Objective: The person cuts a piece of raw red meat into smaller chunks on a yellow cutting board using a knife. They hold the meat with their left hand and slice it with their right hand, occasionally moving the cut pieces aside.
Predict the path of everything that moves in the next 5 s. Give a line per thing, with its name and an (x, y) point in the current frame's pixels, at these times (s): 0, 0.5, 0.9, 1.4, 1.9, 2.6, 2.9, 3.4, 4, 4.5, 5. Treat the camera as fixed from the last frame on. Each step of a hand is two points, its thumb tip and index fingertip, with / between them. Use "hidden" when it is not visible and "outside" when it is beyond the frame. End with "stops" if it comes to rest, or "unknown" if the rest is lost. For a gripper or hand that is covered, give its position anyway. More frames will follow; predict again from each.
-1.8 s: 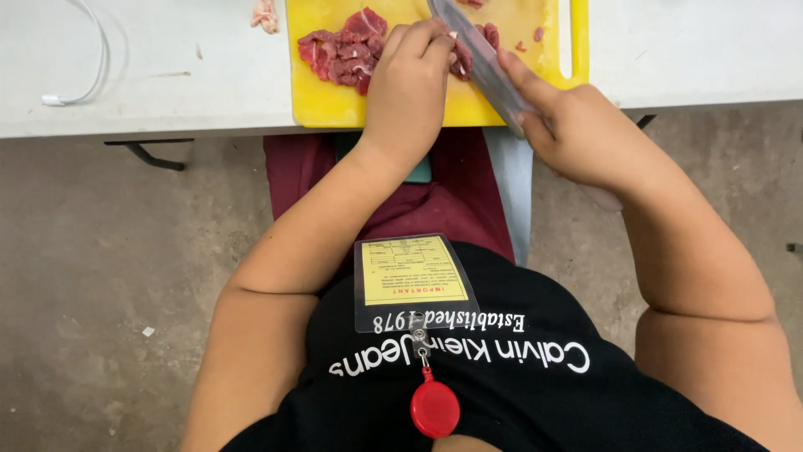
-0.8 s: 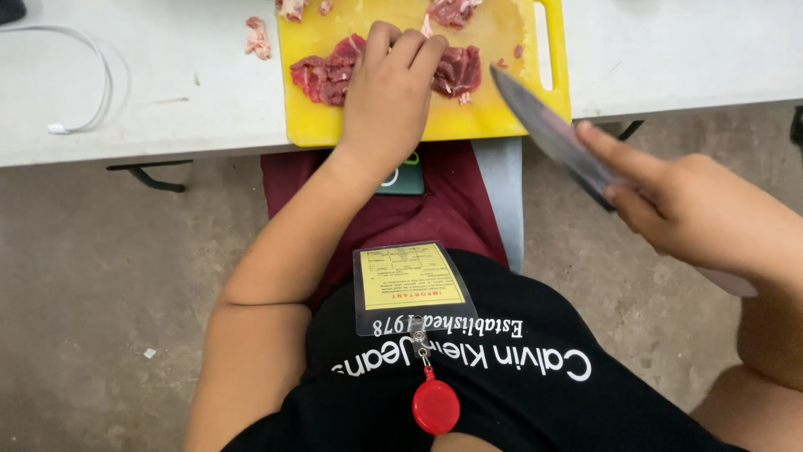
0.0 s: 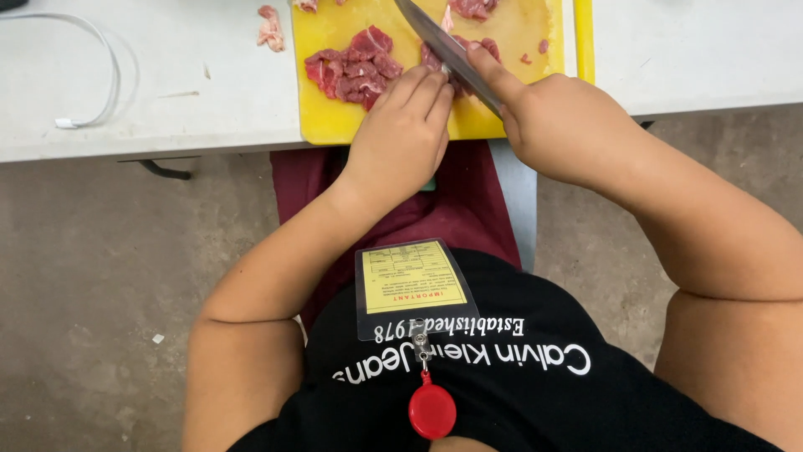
kitchen knife with pink handle: (479, 85) (498, 110) (491, 109) (482, 98) (472, 85) (484, 108) (544, 182) (540, 111) (533, 66) (523, 81) (514, 84)
piece of raw red meat: (457, 65) (469, 79) (469, 81) (475, 78) (477, 78) (473, 80) (474, 84) (479, 81) (490, 89) (483, 82) (481, 80)
pile of cut meat chunks: (351, 68) (351, 68) (351, 68) (351, 68) (351, 68) (351, 68) (351, 68) (365, 49) (354, 65) stops
left hand: (441, 116)/(451, 82) (453, 93)/(446, 81) (444, 73)/(430, 56) (454, 75)/(450, 64) (438, 78)/(441, 79) (429, 78)/(437, 71) (417, 87)/(442, 51) (378, 38)/(397, 36) (486, 103)/(484, 72) (485, 101)/(483, 80) (480, 99)/(481, 68)
right hand: (510, 111)/(474, 49) (522, 136)/(502, 67) (509, 147)/(508, 73) (504, 135)/(493, 63) (503, 125)/(477, 48) (518, 159)/(492, 83) (562, 214)/(556, 144) (557, 149)/(552, 70) (541, 78)/(515, 4) (530, 92)/(511, 18) (525, 98)/(512, 25)

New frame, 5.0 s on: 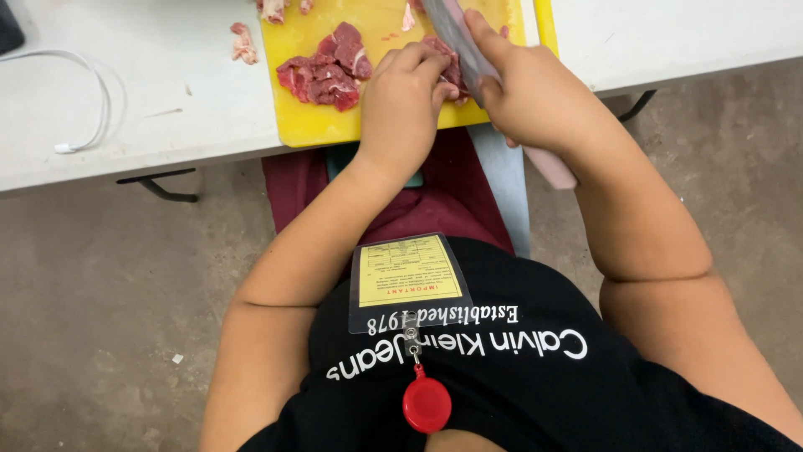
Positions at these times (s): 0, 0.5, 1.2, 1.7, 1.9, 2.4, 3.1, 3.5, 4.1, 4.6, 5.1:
kitchen knife with pink handle: (479, 69) (486, 99) (496, 128) (507, 116) (528, 121) (524, 122) (480, 112) (450, 84) (459, 110) (458, 85) (447, 73)
piece of raw red meat: (449, 70) (446, 71) (455, 72) (456, 59) (461, 66) (467, 65) (450, 68) (443, 62) (446, 77) (435, 46) (427, 38)
left hand: (452, 88)/(449, 59) (439, 83)/(444, 64) (439, 79)/(442, 64) (445, 77)/(443, 62) (442, 74)/(439, 66) (456, 78)/(456, 70) (426, 106)/(442, 73) (427, 104)/(434, 75) (429, 105)/(429, 74) (424, 74)/(429, 35) (423, 81)/(425, 53)
right hand: (490, 81)/(470, 14) (491, 111)/(476, 40) (518, 159)/(498, 95) (528, 137)/(493, 73) (544, 138)/(504, 78) (538, 137)/(504, 79) (502, 141)/(487, 76) (480, 120)/(447, 39) (476, 138)/(466, 68) (464, 97)/(450, 26) (472, 104)/(452, 32)

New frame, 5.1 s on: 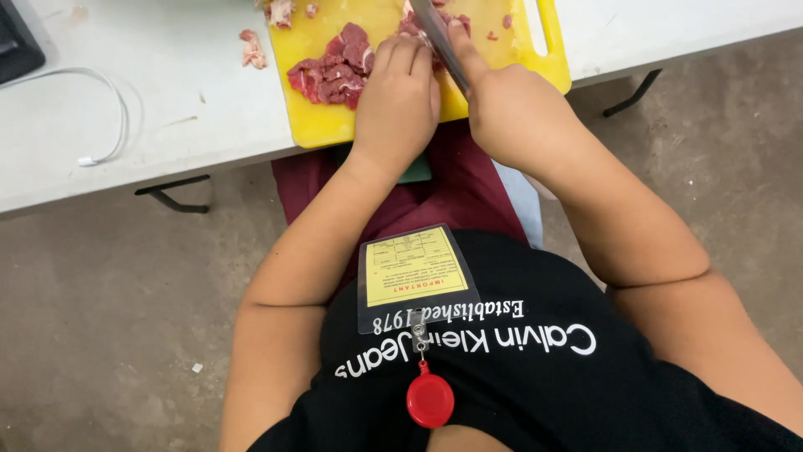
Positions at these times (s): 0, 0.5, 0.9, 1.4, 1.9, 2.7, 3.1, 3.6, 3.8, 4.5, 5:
kitchen knife with pink handle: (454, 65) (433, 37) (512, 109) (463, 75) (399, 17) (526, 29) (536, 5) outside outside (532, 12) (521, 6)
piece of raw red meat: (432, 33) (425, 28) (443, 31) (433, 35) (412, 41) (425, 35) (425, 35) (425, 35) (425, 35) (431, 54) (406, 76)
pile of cut meat chunks: (331, 69) (331, 69) (331, 69) (331, 69) (331, 69) (339, 65) (339, 86) hidden hidden hidden hidden
left hand: (429, 75)/(430, 47) (422, 79)/(425, 53) (434, 61)/(422, 53) (422, 75)/(420, 50) (412, 89)/(415, 65) (388, 94)/(383, 56) (356, 74)/(348, 71) unknown
right hand: (481, 94)/(457, 24) (448, 65)/(424, 10) (536, 133)/(503, 72) (482, 91)/(452, 34) (432, 48)/outside (526, 46)/outside (534, 20)/outside (536, 19)/outside (536, 20)/outside (532, 31)/outside (519, 30)/outside

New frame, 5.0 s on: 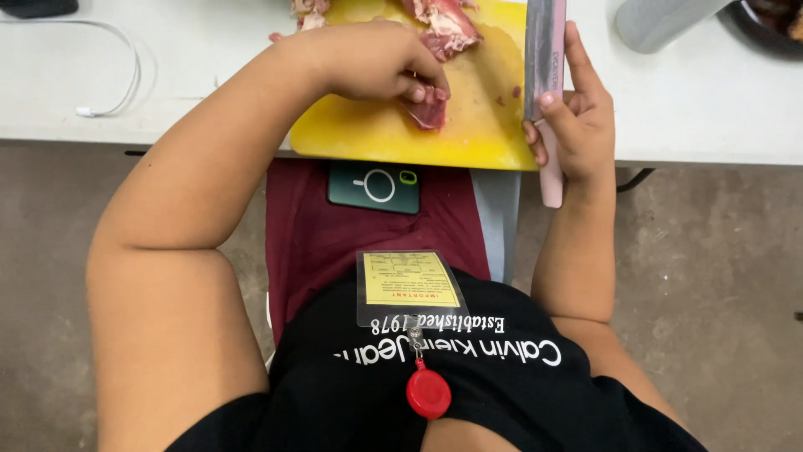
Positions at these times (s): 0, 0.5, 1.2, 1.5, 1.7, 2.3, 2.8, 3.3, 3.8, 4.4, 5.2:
kitchen knife with pink handle: (545, 70) (474, 83) (466, 95) (451, 73) (452, 100) (453, 126) (462, 141) (480, 168) (481, 164) (459, 144) (438, 137)
piece of raw red meat: (427, 105) (440, 90) (437, 89) (434, 85) (431, 92) (429, 97) (432, 102) (439, 104) (441, 106) (422, 99) (427, 102)
left hand: (417, 93)/(439, 93) (446, 102)/(438, 73) (434, 94)/(436, 79) (429, 96)/(435, 79) (424, 95)/(432, 78) (414, 95)/(424, 97) (417, 97)/(421, 99) (440, 97)/(439, 93) (431, 116)/(432, 112) (430, 98)/(408, 85) (412, 90)/(412, 87)
right hand: (538, 91)/(571, 26) (485, 101)/(477, 30) (474, 114)/(466, 46) (465, 100)/(450, 26) (461, 122)/(455, 50) (460, 143)/(453, 76) (473, 161)/(458, 94) (484, 189)/(474, 124) (486, 184)/(478, 123) (469, 168)/(467, 104) (454, 169)/(447, 99)

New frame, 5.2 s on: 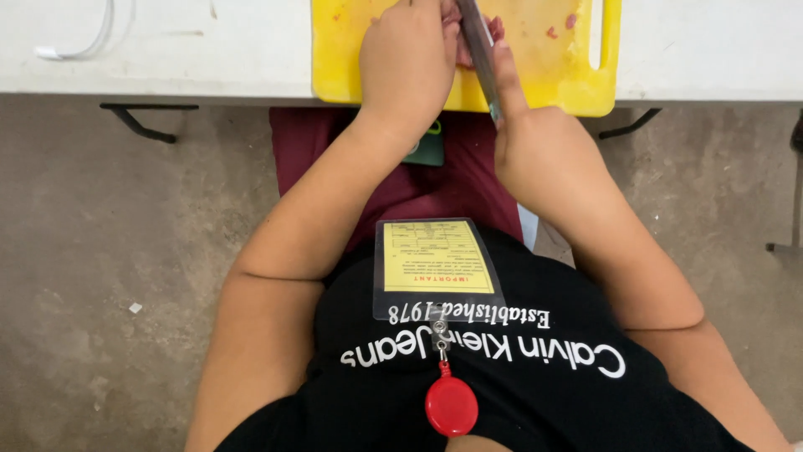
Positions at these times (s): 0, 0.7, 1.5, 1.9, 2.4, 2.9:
kitchen knife with pink handle: (488, 83) (503, 111) (466, 21) (492, 77) (500, 55) (522, 39)
piece of raw red meat: (469, 38) (467, 27) (462, 23) (465, 77) (465, 50) (482, 51)
left hand: (449, 22)/(449, 17) (427, 7)/(425, 7) (419, 14)/(423, 30) (422, 13)/(421, 16) (489, 77)/(474, 6) (484, 69)/(463, 56)
right hand: (506, 122)/(502, 34) (521, 143)/(513, 68) (503, 71)/outside (509, 102)/(500, 17) (510, 85)/outside (529, 71)/outside

